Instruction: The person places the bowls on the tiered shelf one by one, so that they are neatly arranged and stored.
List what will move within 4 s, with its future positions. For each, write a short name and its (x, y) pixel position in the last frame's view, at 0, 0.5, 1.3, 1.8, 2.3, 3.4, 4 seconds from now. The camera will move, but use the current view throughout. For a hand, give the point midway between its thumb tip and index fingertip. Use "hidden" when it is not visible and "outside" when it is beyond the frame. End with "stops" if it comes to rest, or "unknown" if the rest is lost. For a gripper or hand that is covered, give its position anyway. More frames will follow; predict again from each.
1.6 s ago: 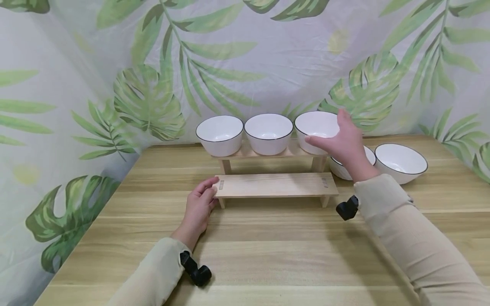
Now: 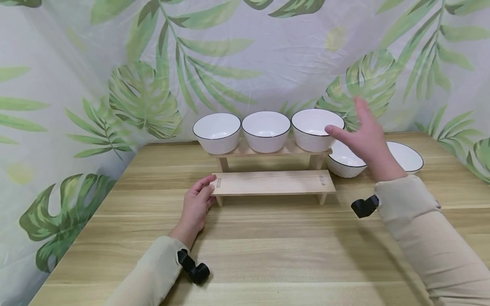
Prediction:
right hand: (332, 111) (355, 107) (388, 119) (396, 134) (392, 151) (383, 158) (387, 157)

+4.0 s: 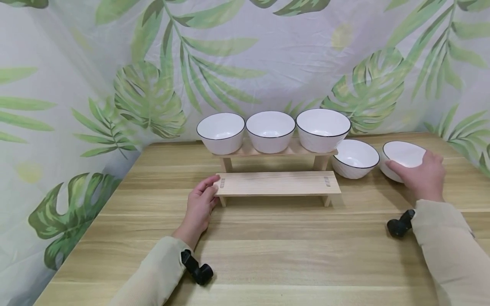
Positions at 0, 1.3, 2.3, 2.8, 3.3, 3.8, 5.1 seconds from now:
white bowl with black rim: (404, 162) (413, 136) (376, 128) (325, 143) (280, 164) (259, 177) (245, 179)
right hand: (395, 158) (405, 134) (372, 116) (319, 132) (276, 157) (255, 172) (238, 175)

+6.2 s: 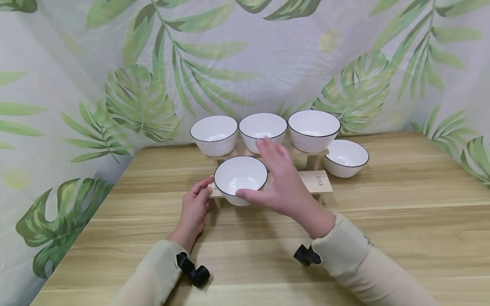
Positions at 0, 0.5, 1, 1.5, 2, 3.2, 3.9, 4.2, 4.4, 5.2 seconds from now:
white bowl with black rim: (346, 158) (346, 158) (346, 158) (346, 158) (346, 158) (345, 158) (345, 159) (347, 158) (349, 153) (368, 132)
right hand: (239, 166) (268, 143) (312, 122) (355, 115) (365, 126) (335, 149) (333, 154) (336, 152) (338, 148) (357, 132)

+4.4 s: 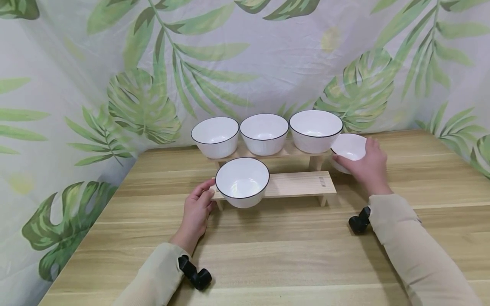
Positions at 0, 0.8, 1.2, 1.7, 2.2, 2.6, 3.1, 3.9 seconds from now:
white bowl with black rim: (351, 153) (370, 131) (374, 123) (364, 119) (332, 140) (313, 157) (300, 175) hidden
right hand: (341, 148) (360, 131) (364, 126) (356, 111) (327, 130) (307, 150) (294, 168) unknown

